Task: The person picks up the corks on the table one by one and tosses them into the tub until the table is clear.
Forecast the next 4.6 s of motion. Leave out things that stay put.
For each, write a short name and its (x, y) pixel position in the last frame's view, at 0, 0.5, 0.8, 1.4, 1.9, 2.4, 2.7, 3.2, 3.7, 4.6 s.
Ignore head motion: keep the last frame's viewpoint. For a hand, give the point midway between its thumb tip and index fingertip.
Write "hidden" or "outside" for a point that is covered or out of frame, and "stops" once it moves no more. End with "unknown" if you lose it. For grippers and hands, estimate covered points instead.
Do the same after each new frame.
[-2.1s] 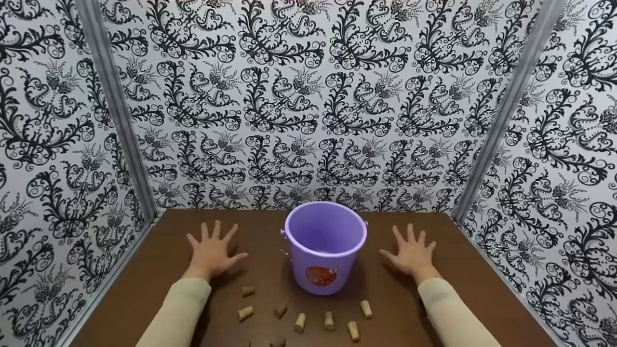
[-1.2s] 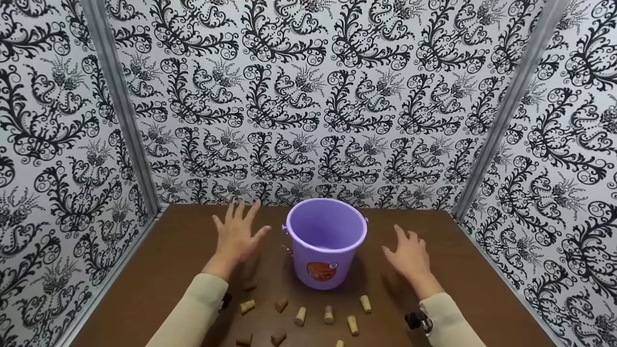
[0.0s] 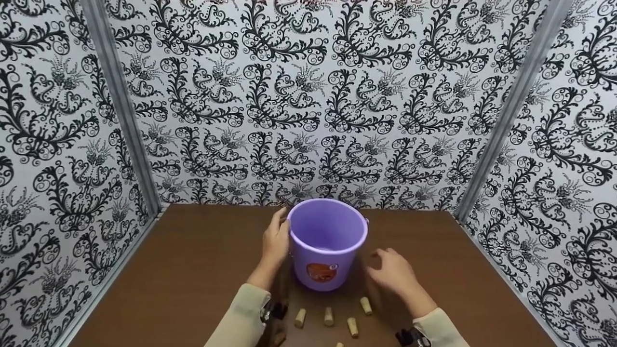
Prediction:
tan cork: (365, 306) (365, 306) (365, 306) (365, 306) (365, 306) (366, 306) (365, 303) (366, 303) (367, 301) (378, 270)
right hand: (371, 265) (366, 272) (366, 275) (363, 287) (364, 298) (364, 306) (361, 308) (364, 310) (368, 307) (379, 275)

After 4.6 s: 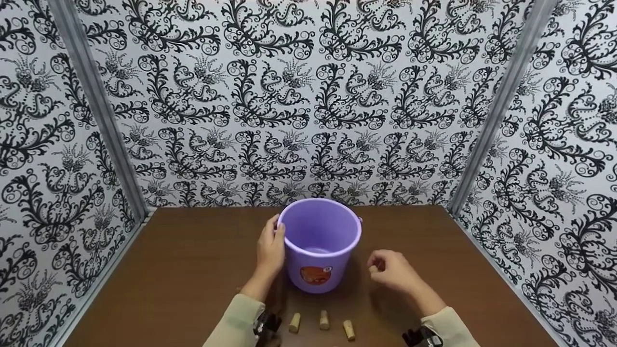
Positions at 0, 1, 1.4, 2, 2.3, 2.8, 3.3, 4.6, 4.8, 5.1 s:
tan cork: (373, 270) (390, 233) (393, 220) (373, 207) (360, 206) (333, 212) (323, 216) (317, 249) stops
right hand: (375, 274) (389, 234) (392, 219) (373, 208) (359, 206) (331, 213) (322, 218) (322, 218) (327, 219) (342, 216)

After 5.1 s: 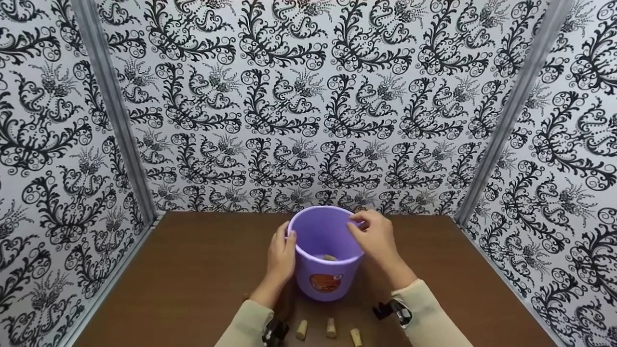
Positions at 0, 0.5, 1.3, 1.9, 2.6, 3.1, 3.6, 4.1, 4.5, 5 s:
right hand: (351, 224) (376, 224) (379, 260) (367, 297) (355, 324) (353, 330) (350, 334) (352, 338) (354, 341) (358, 335)

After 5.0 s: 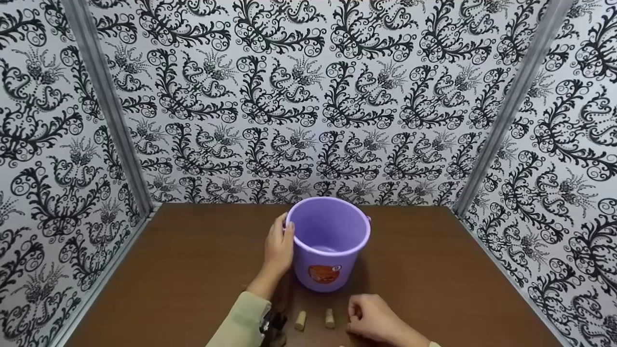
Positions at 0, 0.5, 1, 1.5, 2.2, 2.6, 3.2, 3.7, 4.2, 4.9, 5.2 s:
tan cork: (354, 321) (371, 297) (380, 280) (386, 265) (380, 234) (374, 229) (354, 215) (346, 212) (337, 211) hidden hidden
right hand: (356, 325) (371, 302) (379, 284) (384, 269) (379, 238) (373, 231) (354, 217) (345, 213) (336, 213) (345, 220) (357, 223)

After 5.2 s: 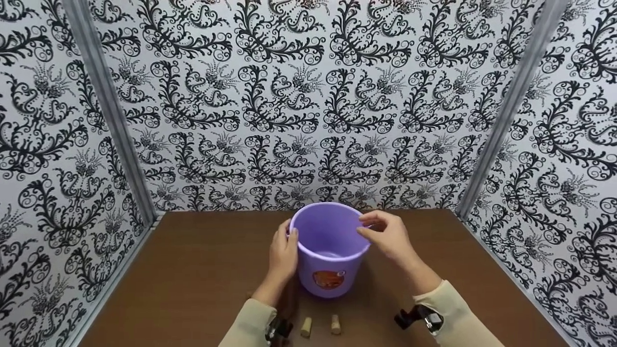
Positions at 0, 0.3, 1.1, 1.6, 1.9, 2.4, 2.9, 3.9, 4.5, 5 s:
right hand: (361, 227) (371, 238) (364, 271) (353, 287) (346, 295) (338, 307) (336, 316) (334, 328) (339, 324) (340, 324)

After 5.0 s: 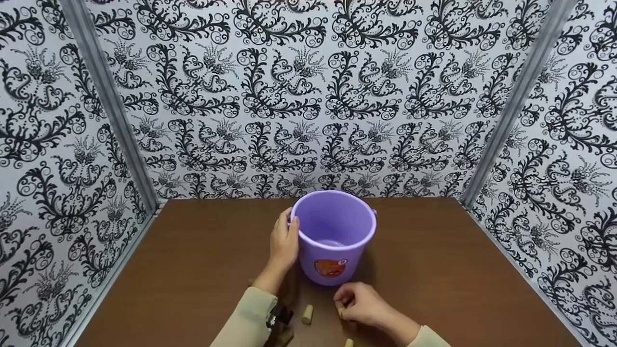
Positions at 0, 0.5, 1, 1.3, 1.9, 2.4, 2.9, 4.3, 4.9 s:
tan cork: (340, 308) (339, 311) (341, 311) (345, 306) (353, 294) (357, 277) (366, 250) (351, 216) (344, 206)
right hand: (341, 311) (340, 314) (345, 314) (349, 310) (357, 297) (357, 280) (366, 255) (352, 218) (345, 209)

